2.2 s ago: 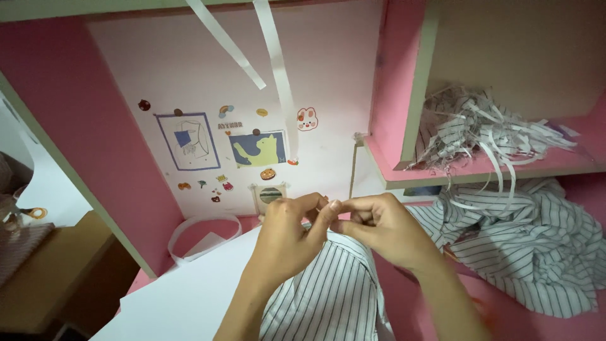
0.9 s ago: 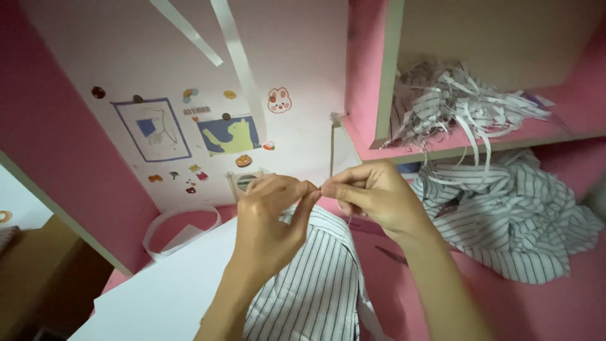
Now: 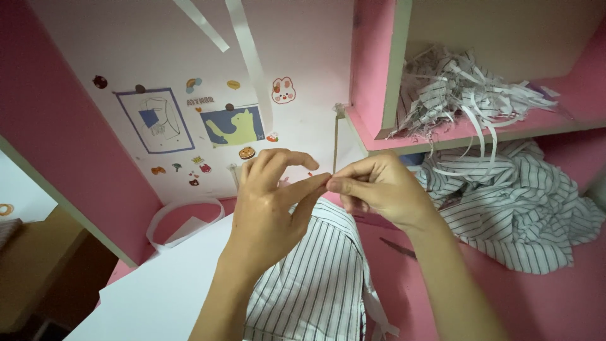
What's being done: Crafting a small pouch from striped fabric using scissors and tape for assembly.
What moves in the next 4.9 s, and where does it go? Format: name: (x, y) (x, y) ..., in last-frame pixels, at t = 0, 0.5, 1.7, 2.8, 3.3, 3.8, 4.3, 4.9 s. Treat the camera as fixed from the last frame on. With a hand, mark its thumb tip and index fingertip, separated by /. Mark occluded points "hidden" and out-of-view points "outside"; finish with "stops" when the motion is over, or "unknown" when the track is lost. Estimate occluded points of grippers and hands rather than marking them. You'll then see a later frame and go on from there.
sewing needle with white thread: (330, 178) (324, 181) (309, 175) (330, 162) (333, 161) (333, 161) (337, 156) (318, 169)
left hand: (318, 184)/(329, 179) (316, 184)/(319, 186) (301, 165)/(301, 165) (343, 199)/(346, 216) (342, 219)/(334, 239) (328, 227)/(337, 243) (327, 220)/(330, 205) (313, 179)/(314, 171)
right hand: (326, 186)/(324, 191) (328, 183)/(322, 181) (315, 181)/(306, 178) (330, 165)/(323, 170) (333, 165)/(323, 169) (335, 164)/(325, 166) (342, 158)/(330, 159) (326, 167)/(322, 170)

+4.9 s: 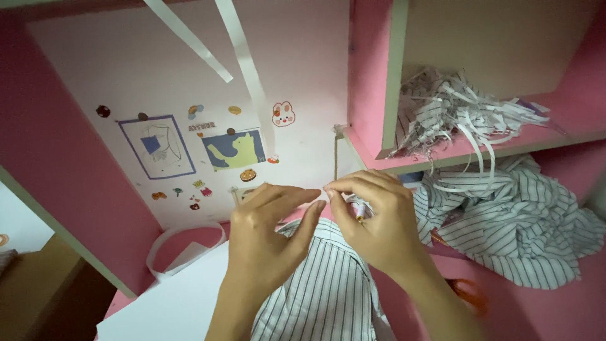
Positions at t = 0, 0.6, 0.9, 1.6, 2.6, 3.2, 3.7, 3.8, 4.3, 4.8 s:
sewing needle with white thread: (325, 191) (315, 194) (316, 191) (327, 196) (331, 193) (334, 190) (381, 156) (394, 153) (419, 149) (414, 200)
left hand: (321, 202)/(321, 194) (311, 200)/(317, 194) (313, 204)/(312, 183) (335, 211)/(341, 206) (330, 220)/(338, 213) (326, 228)/(333, 225) (267, 243)/(277, 239) (256, 238)/(262, 241) (225, 235)/(230, 234) (229, 235)/(233, 234)
right hand: (333, 190)/(328, 193) (323, 196)/(318, 194) (327, 195)/(317, 195) (329, 194)/(320, 191) (333, 191)/(325, 190) (341, 181)/(339, 183) (387, 160)/(383, 163) (408, 158)/(403, 161) (426, 147)/(424, 151) (417, 206)/(414, 211)

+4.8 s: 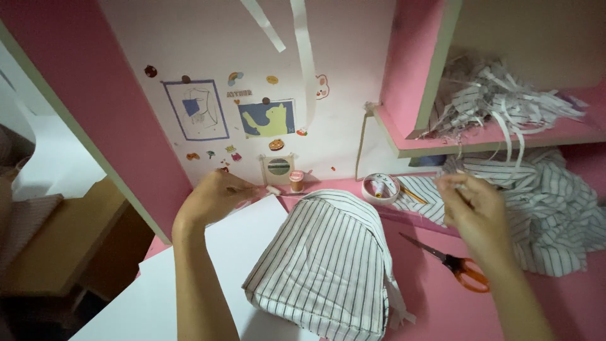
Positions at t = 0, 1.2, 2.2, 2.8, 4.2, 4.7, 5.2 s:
striped fabric pouch: (324, 263) (324, 263) (324, 263) (324, 263) (382, 263) (408, 224) (427, 269)
sewing needle with white thread: (437, 178) hidden hidden (332, 203) (407, 148) (496, 157) (489, 151)
left hand: (262, 193)/(264, 194) (406, 269)/(404, 200) (305, 206)/(308, 202) (331, 210)/(344, 176) (384, 233)/(349, 243) (457, 267)/(416, 278) (409, 197)/(414, 193)
right hand: (439, 184)/(435, 188) (451, 224)/(462, 191) (495, 243)/(515, 225) (334, 209)/(329, 210) (422, 160)/(421, 152) (493, 167)/(474, 164) (479, 162)/(465, 169)

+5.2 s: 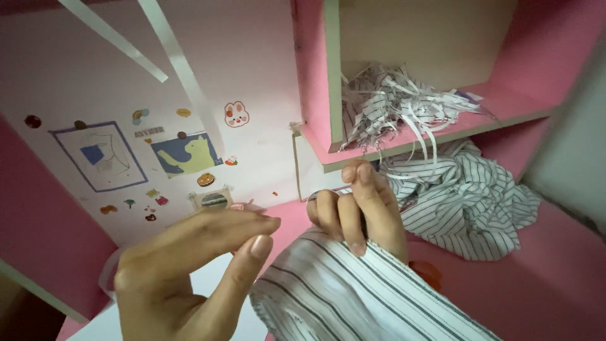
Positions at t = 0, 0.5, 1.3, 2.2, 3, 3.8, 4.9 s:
striped fabric pouch: (355, 294) (352, 296) (353, 294) (275, 231) (300, 275) (325, 298) (328, 282)
sewing needle with white thread: (364, 159) (356, 159) (355, 157) (342, 165) (283, 185) (290, 187) (308, 166)
left hand: (271, 229)/(280, 223) (275, 232)/(283, 226) (316, 338)/(319, 244) (228, 257)/(209, 164) (287, 255)/(291, 220) (322, 285)/(305, 271) (319, 251)/(320, 239)
right hand: (361, 171)/(343, 183) (357, 174)/(335, 186) (358, 172)/(333, 180) (358, 158)/(344, 169) (303, 196)/(300, 191) (312, 199)/(307, 195) (327, 179)/(325, 171)

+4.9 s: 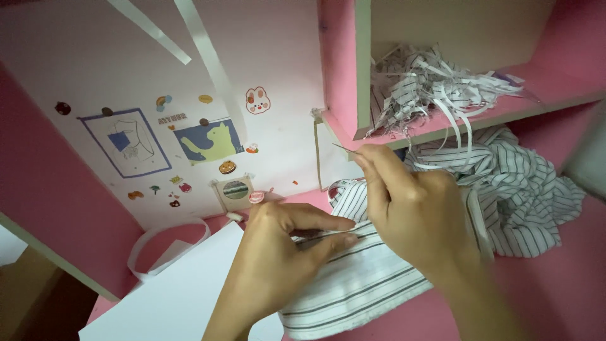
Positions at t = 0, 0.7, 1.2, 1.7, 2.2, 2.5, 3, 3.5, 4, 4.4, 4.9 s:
striped fabric pouch: (365, 270) (374, 259) (373, 255) (362, 239) (330, 220) (323, 220) (325, 221) (326, 221) (329, 219) (330, 220) (343, 219)
sewing needle with white thread: (344, 149) (366, 137) (356, 139) (367, 134) (326, 178) (324, 183) (324, 186) (323, 189) (322, 187) (323, 188) (330, 186)
left hand: (355, 238)/(356, 226) (360, 222)/(359, 235) (360, 221)/(358, 214) (344, 205)/(348, 212) (303, 186)/(307, 193) (298, 184)/(303, 188) (302, 187)/(304, 184) (304, 189)/(308, 186) (307, 187)/(310, 189) (310, 187)/(306, 196) (325, 194)/(322, 189)
right hand: (364, 163)/(361, 155) (386, 150)/(376, 146) (374, 151)/(366, 149) (382, 138)/(374, 135) (345, 187)/(334, 177) (344, 198)/(328, 200) (343, 199)/(324, 192) (341, 201)/(324, 194) (344, 199)/(325, 190) (343, 200)/(324, 189) (339, 190)/(328, 194)

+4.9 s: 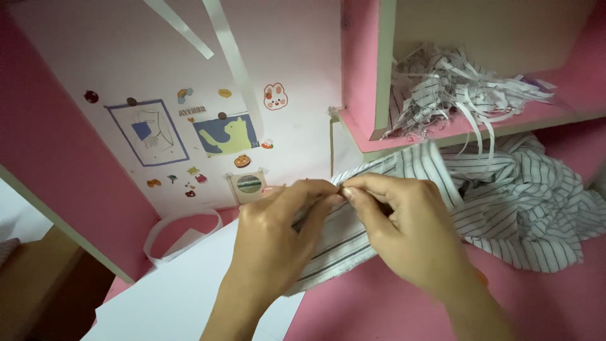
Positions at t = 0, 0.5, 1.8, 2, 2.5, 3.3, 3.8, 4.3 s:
striped fabric pouch: (352, 223) (351, 221) (337, 214) (342, 212) (351, 214) (340, 222) (336, 224) (333, 227)
sewing needle with white thread: (341, 189) (340, 183) (322, 183) (330, 184) (338, 182) (332, 188) (326, 187) (324, 191)
left hand: (335, 197)/(333, 192) (321, 200)/(320, 178) (300, 196)/(305, 195) (305, 200)/(314, 195) (319, 197)/(337, 185) (324, 194)/(326, 191) (322, 193)/(326, 189) (312, 197)/(312, 200)
right hand: (350, 193)/(338, 196) (351, 184)/(342, 203) (335, 192)/(333, 195) (347, 199)/(332, 164) (356, 191)/(340, 180) (342, 188)/(338, 194) (338, 196)/(325, 189) (337, 193)/(332, 203)

